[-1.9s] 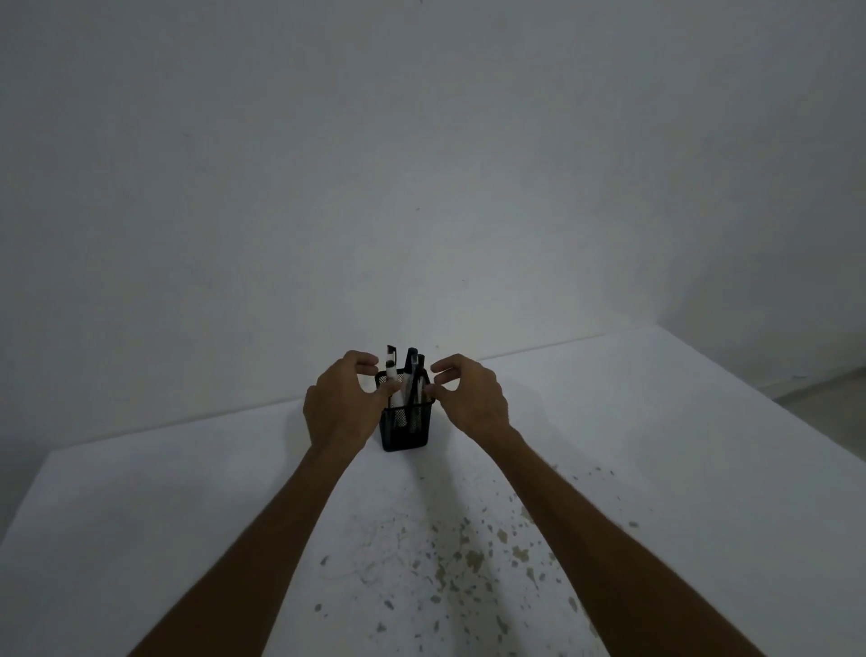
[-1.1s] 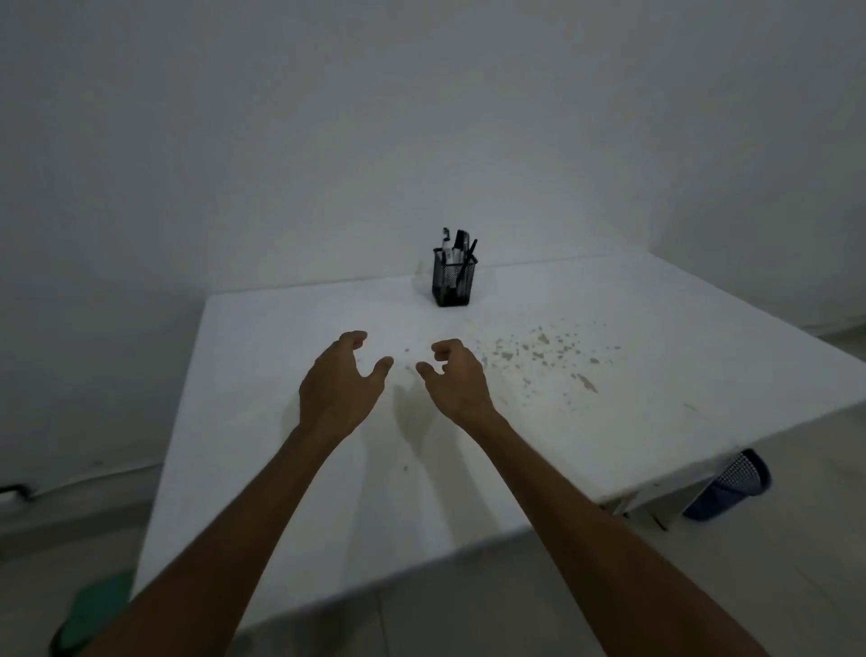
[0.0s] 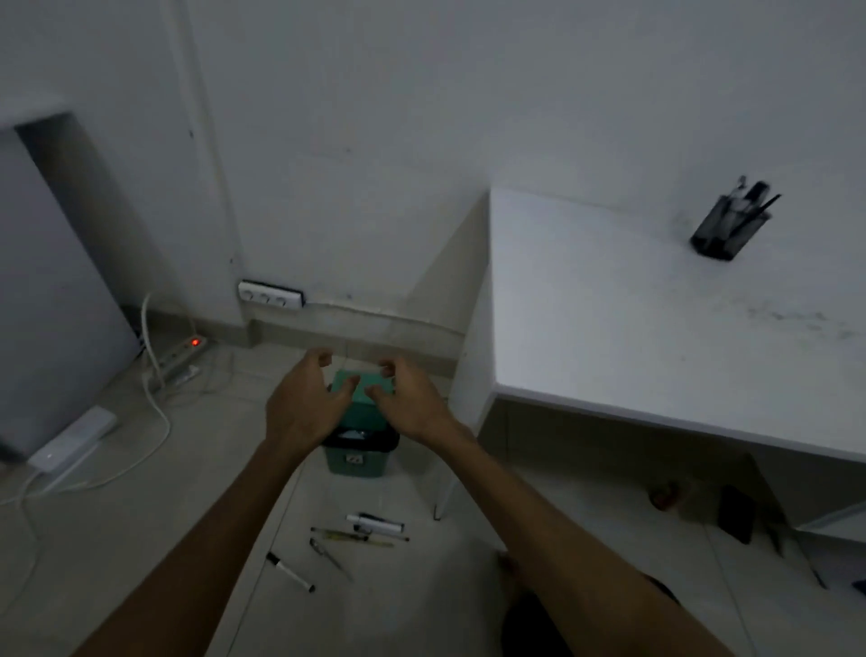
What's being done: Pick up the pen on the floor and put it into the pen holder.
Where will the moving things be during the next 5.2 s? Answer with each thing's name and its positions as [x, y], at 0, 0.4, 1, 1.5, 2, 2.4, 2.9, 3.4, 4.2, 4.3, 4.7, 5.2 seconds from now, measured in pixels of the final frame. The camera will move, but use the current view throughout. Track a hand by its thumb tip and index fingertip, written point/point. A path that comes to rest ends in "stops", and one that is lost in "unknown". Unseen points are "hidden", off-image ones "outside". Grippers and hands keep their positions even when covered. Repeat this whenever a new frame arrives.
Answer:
bunch of pens with orange-tipped white marker: [371, 527] [371, 527] [371, 527] [367, 526] [367, 525] [369, 514] [352, 483] [366, 388] [671, 267] [702, 253] [751, 212] [776, 171]
left hand: [358, 373]/[328, 353] [340, 451]/[325, 439] [350, 526]/[343, 511] [343, 541]/[347, 530] [341, 547]/[346, 533] [341, 532]/[342, 528] [343, 481]/[343, 474] [359, 396]/[355, 377] [687, 261]/[685, 246] [719, 245]/[720, 231] [763, 202]/[760, 191] [781, 163]/[779, 153]
right hand: [370, 386]/[383, 365] [356, 456]/[364, 443] [379, 523]/[380, 512] [379, 528]/[381, 512] [380, 528]/[380, 519] [375, 521]/[376, 514] [356, 497]/[357, 488] [371, 409]/[373, 396] [695, 271]/[668, 274] [724, 258]/[702, 258] [765, 210]/[764, 203] [788, 165]/[789, 157]

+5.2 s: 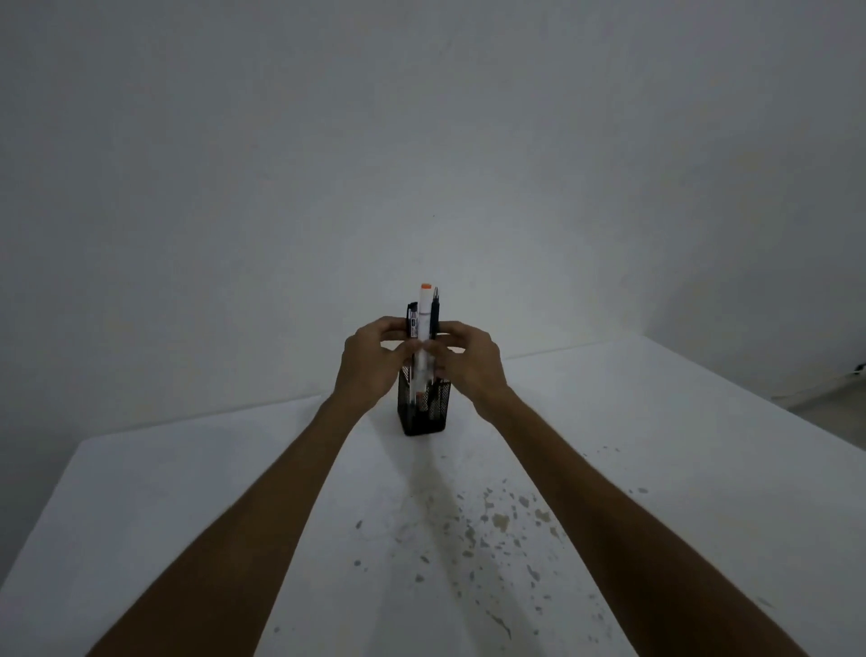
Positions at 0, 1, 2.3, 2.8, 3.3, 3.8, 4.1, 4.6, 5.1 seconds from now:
bunch of pens with orange-tipped white marker: [424, 341] [418, 346] [416, 378] stops
left hand: [417, 341]/[413, 325] [412, 351]/[412, 335] [314, 576]/[291, 508] outside unknown
right hand: [424, 343]/[425, 329] [419, 353]/[424, 340] [379, 541]/[398, 504] outside unknown

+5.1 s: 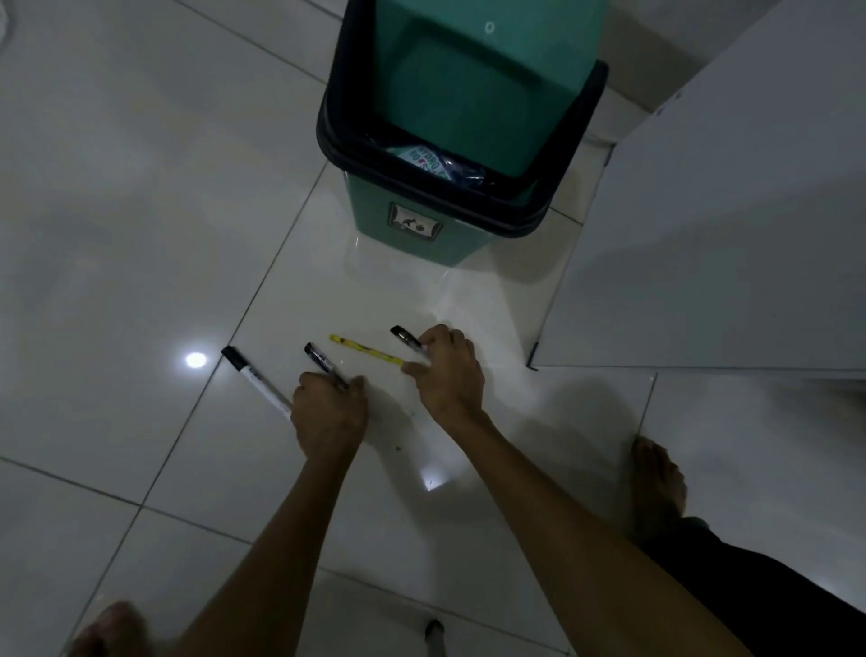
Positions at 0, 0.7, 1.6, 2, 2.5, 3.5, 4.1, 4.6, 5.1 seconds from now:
bunch of pens with yellow pencil and black-capped marker: [365, 354] [377, 337] [348, 363] [400, 344] hidden hidden hidden hidden hidden
left hand: [362, 374]/[327, 386] [269, 378]/[262, 386] [340, 372]/[325, 354] [400, 377]/[373, 295] unknown
right hand: [405, 368]/[422, 344] [393, 358]/[405, 354] [361, 381]/[365, 375] [403, 383]/[425, 363] unknown

